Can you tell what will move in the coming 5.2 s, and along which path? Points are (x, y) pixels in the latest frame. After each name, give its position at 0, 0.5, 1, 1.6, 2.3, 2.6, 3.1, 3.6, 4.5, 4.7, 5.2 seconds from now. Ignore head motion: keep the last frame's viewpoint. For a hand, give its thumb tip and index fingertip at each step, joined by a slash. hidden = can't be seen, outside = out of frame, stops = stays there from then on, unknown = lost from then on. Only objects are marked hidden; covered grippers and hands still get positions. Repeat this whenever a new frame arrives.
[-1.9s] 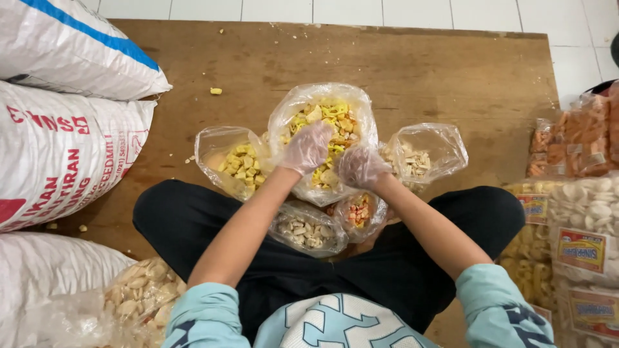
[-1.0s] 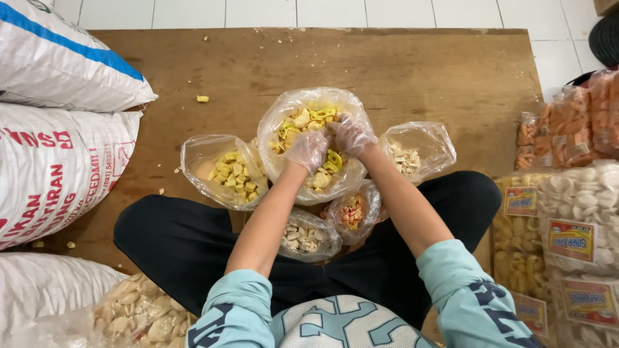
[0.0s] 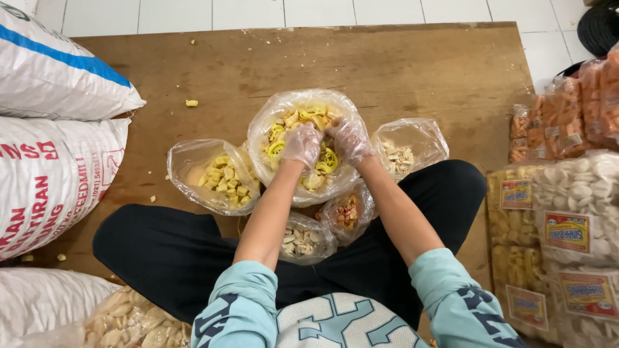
handful of mixed crackers: hidden hidden hidden hidden hidden (315, 149) (304, 136) (286, 136) hidden hidden hidden
left hand: (322, 140)/(312, 142) (315, 141)/(313, 143) (298, 157)/(295, 151) (299, 170)/(296, 162) (300, 163)/(296, 157) (295, 162)/(302, 150) (302, 154)/(297, 133) (289, 141)/(286, 131) (296, 135)/(302, 127) (299, 136)/(297, 135) (289, 135)/(292, 139)
right hand: (318, 142)/(322, 138) (325, 138)/(318, 135) (320, 153)/(325, 148) (339, 129)/(341, 126) (336, 141)/(336, 146) (323, 147)/(332, 152) (317, 126)/(312, 133) (325, 122)/(324, 126) (355, 118)/(357, 118) (340, 139)/(344, 136) (350, 142)/(349, 140)

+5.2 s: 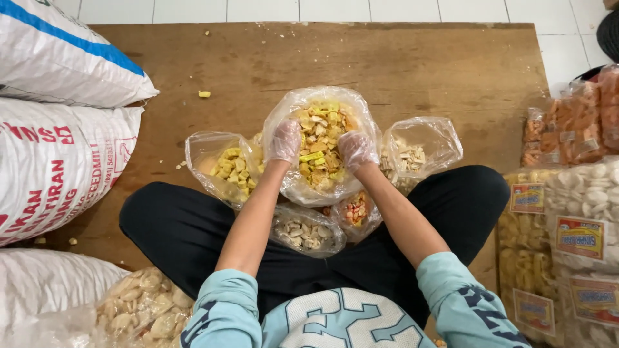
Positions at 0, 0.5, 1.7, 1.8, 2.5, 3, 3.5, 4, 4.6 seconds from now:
left hand: (298, 130)/(300, 134) (314, 151)/(322, 151) (355, 190)/(348, 195) (339, 180)/(334, 187) (289, 152)/(289, 155) (292, 151)/(292, 157) (298, 162)/(294, 165) (298, 179)/(295, 180) (323, 161)/(317, 169)
right hand: (358, 139)/(358, 138) (347, 145)/(345, 142) (378, 186)/(379, 181) (366, 174)/(366, 169) (323, 126)/(311, 127) (321, 133)/(320, 127) (326, 128)/(334, 120) (337, 129)/(340, 118) (343, 133)/(345, 122)

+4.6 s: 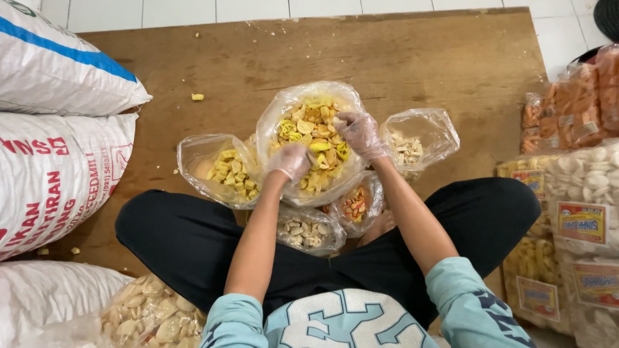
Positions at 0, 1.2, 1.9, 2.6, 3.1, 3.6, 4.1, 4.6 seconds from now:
left hand: (313, 154)/(308, 163) (311, 152)/(307, 155) (318, 139)/(309, 139) (319, 139)/(319, 142) (328, 140)/(326, 136) (320, 142)/(318, 143) (360, 193)/(355, 194) (360, 200)/(354, 205)
right hand: (332, 125)/(334, 114) (327, 129)/(331, 119) (332, 132)/(333, 121) (326, 133)/(328, 119) (327, 137)/(330, 126) (333, 141)/(333, 135) (370, 184)/(375, 182) (377, 200)/(384, 196)

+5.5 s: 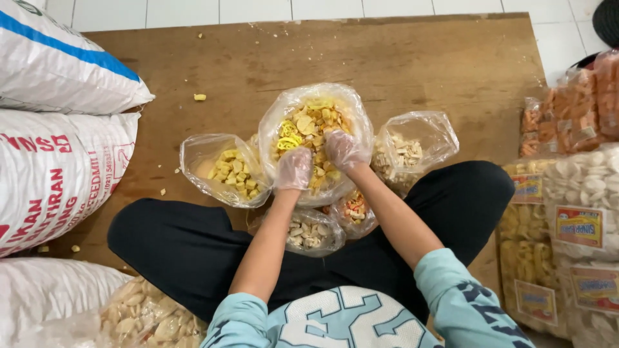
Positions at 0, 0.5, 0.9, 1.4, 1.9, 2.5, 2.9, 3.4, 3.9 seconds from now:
handful of mixed crackers: hidden hidden hidden hidden hidden hidden (313, 142) (307, 134) (306, 131)
left hand: (307, 160)/(306, 165) (313, 154)/(312, 159) (332, 143)/(332, 133) (361, 154)/(363, 144) (422, 142)/(423, 134) (326, 141)/(328, 137) (308, 160)/(303, 140) (307, 145)/(294, 130) (302, 134)/(302, 130)
right hand: (324, 143)/(324, 152) (324, 149)/(331, 155) (333, 148)/(336, 140) (361, 157)/(361, 150) (407, 138)/(410, 132) (372, 138)/(370, 132) (320, 136)/(332, 125) (305, 131)/(316, 131) (304, 117)/(318, 134)

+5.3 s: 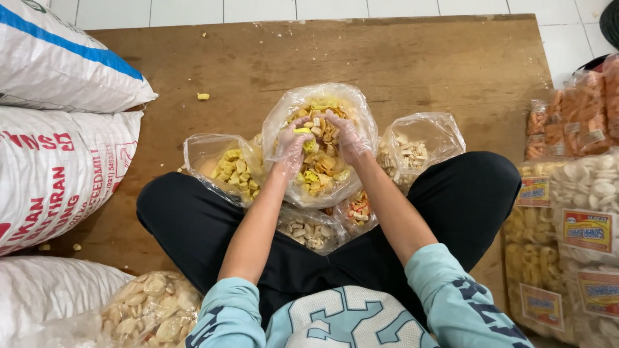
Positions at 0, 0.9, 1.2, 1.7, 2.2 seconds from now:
handful of mixed crackers: (315, 132) (303, 127) (314, 129) hidden hidden
left hand: (318, 136)/(311, 118) (317, 127)/(313, 123) (302, 137)/(305, 135) (306, 149)/(303, 146) (309, 144)/(309, 146)
right hand: (329, 112)/(320, 114) (301, 135)/(305, 121) (323, 120)/(325, 119) (331, 134)/(340, 132) (318, 145)/(322, 142)

